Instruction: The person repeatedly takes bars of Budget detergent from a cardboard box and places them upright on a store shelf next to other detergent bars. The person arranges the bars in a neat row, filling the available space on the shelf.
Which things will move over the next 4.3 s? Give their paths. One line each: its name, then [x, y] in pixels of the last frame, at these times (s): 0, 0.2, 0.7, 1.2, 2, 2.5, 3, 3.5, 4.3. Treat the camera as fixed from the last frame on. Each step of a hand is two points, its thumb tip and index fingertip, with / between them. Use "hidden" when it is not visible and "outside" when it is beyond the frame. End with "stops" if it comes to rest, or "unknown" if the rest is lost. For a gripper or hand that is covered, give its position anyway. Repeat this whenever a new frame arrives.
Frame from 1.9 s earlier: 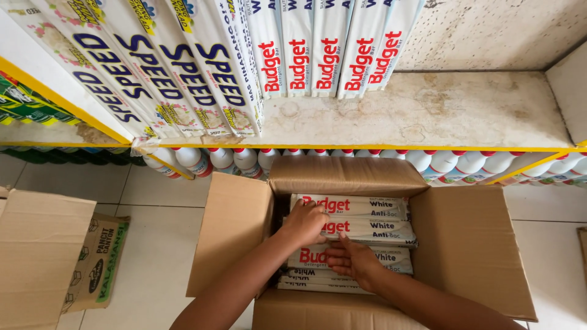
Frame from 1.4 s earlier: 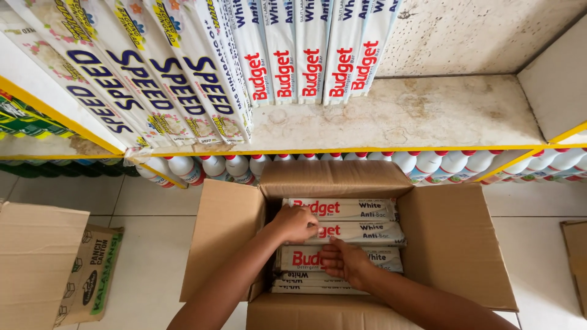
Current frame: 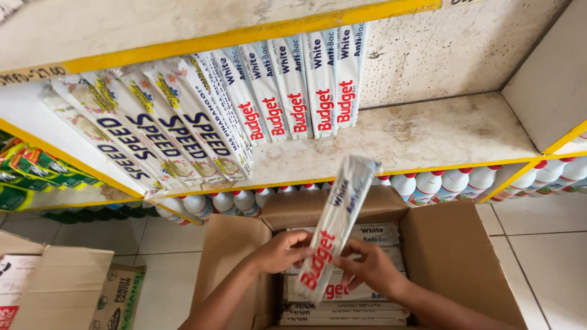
white Budget detergent bar: [336, 229] [342, 169] [352, 76] stops
left hand: [314, 250]/[322, 243] [330, 205]/[329, 199] [349, 109]/[342, 111] [343, 101]/[335, 105] [339, 100]/[332, 107] [341, 101]/[335, 107] [349, 142]/[339, 148] [320, 234]/[316, 237] [299, 233]/[292, 230]
right hand: [336, 260]/[333, 258] [349, 229]/[348, 220] [369, 121]/[369, 113] [360, 112]/[361, 104] [358, 113]/[361, 107] [357, 114]/[360, 101] [369, 138]/[375, 125] [346, 255]/[341, 255] [327, 254]/[321, 256]

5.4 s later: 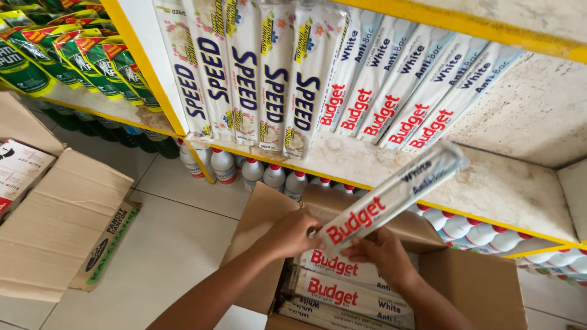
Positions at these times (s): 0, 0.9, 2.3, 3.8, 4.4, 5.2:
white Budget detergent bar: [390, 199] [363, 65] [370, 69] [349, 67] stops
white Budget detergent bar: [353, 273] [353, 273] [353, 273] [353, 273] [367, 270] [367, 279]
left hand: [322, 247]/[320, 232] [344, 147]/[333, 124] [347, 145]/[328, 117] [353, 160]/[351, 153] [323, 252]/[322, 250] [326, 260]/[320, 250]
right hand: [357, 238]/[352, 236] [347, 112]/[349, 109] [358, 67]/[369, 77] [359, 145]/[358, 123] [332, 273]/[324, 268] [332, 282]/[322, 283]

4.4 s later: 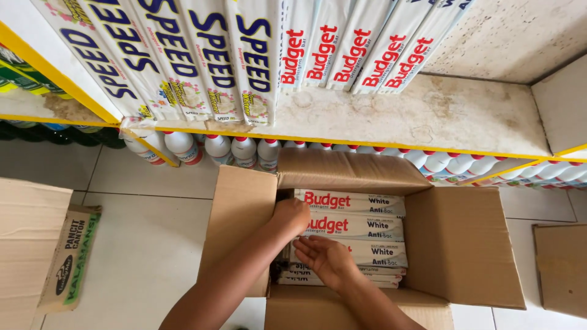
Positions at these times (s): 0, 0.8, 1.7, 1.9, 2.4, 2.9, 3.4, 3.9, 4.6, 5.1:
white Budget detergent bar: [349, 226] [352, 235] [352, 206] [364, 161] [363, 51] outside outside outside stops
left hand: [302, 219]/[301, 216] [307, 226]/[300, 216] [288, 223]/[286, 217] [291, 203]/[291, 197] [303, 125]/[304, 124] [304, 77]/[299, 62] [307, 80]/[294, 52] [305, 94]/[299, 51] [310, 86]/[304, 43] [310, 80]/[304, 37]
right hand: [316, 240]/[307, 235] [317, 247]/[307, 248] [310, 232]/[307, 223] [317, 207]/[316, 195] [336, 124]/[336, 113] [330, 66]/[331, 57] [326, 58]/[331, 54] [325, 37]/outside [329, 29]/outside [328, 24]/outside

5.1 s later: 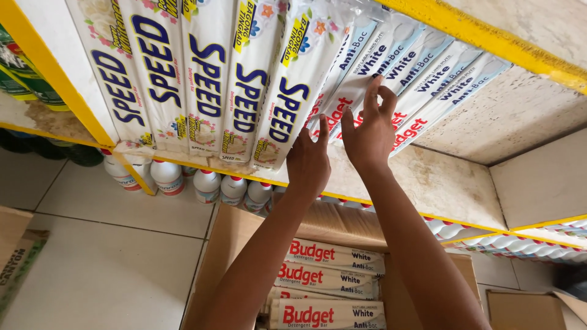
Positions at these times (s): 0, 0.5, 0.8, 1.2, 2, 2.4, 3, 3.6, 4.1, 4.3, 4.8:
white Budget detergent bar: [361, 86] [356, 85] [358, 86] [349, 86] stops
white Budget detergent bar: [332, 257] [332, 257] [332, 257] [332, 257] [335, 258] [339, 265] [353, 248] [377, 125] [356, 94] stops
left hand: [320, 150]/[322, 116] [325, 154]/[323, 117] [330, 161]/[331, 125] [352, 219]/[345, 222] [291, 244]/[279, 232] [295, 259]/[293, 254] [304, 308]/[306, 292] [353, 183]/[349, 171] [340, 137]/[338, 131] stops
right hand: [348, 113]/[380, 74] [357, 116]/[380, 76] [370, 130]/[389, 90] [373, 244]/[367, 229] [328, 271]/[319, 271] [331, 273]/[322, 277] [352, 281]/[343, 270] [369, 173]/[377, 154] [360, 132]/[374, 119] [359, 129]/[374, 117] [364, 129]/[378, 123]

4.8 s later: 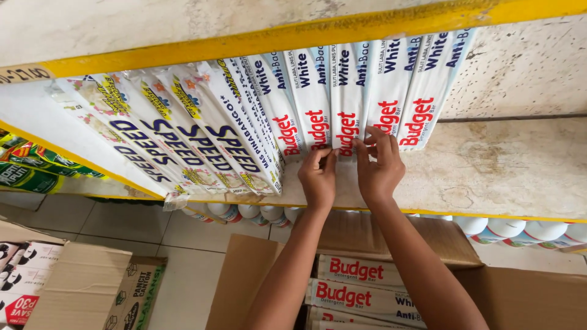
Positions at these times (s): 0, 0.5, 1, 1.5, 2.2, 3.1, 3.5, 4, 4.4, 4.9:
white Budget detergent bar: outside outside outside outside outside outside outside [403, 311] [422, 158] [395, 104]
left hand: [336, 151]/[331, 150] [335, 153]/[331, 153] [334, 153]/[329, 160] [336, 154]/[329, 159] [365, 265]/[348, 276] outside outside [347, 314]/[352, 300] [388, 205]/[386, 191] [383, 145]/[377, 146]
right hand: [357, 140]/[370, 128] [349, 135]/[360, 101] [346, 140]/[356, 102] [359, 153]/[363, 110] [380, 319]/[372, 310] outside outside outside [401, 220]/[426, 189] [399, 153]/[415, 125]

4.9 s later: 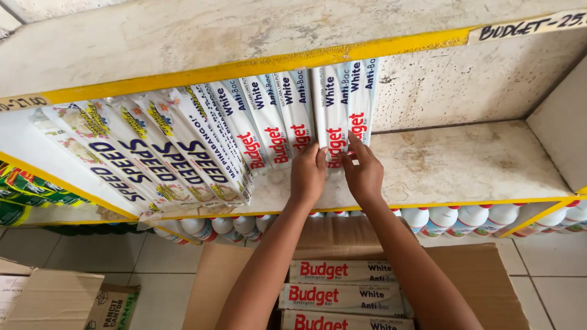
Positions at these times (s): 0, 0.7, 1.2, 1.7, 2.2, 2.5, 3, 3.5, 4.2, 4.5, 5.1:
white Budget detergent bar: [340, 297] [340, 297] [340, 297] [340, 297] [340, 297] [340, 297] [340, 297] [340, 297] [349, 295] [341, 303] [382, 211]
left hand: [326, 149]/[323, 151] [324, 123]/[334, 91] [340, 115]/[339, 85] [345, 111]/[353, 79] [340, 111]/[351, 78] [335, 114]/[354, 80] [347, 202]/[342, 196] [298, 295]/[296, 278] [304, 285]/[301, 278] [306, 294]/[300, 295] [309, 267]/[319, 254]
right hand: [342, 156]/[351, 131] [343, 146]/[354, 121] [353, 138]/[363, 109] [357, 141]/[366, 108] [357, 147]/[369, 110] [372, 153]/[375, 113] [376, 208]/[375, 187] outside/[372, 325] [347, 323]/[344, 324] [342, 324]/[334, 322] [354, 252]/[360, 237]

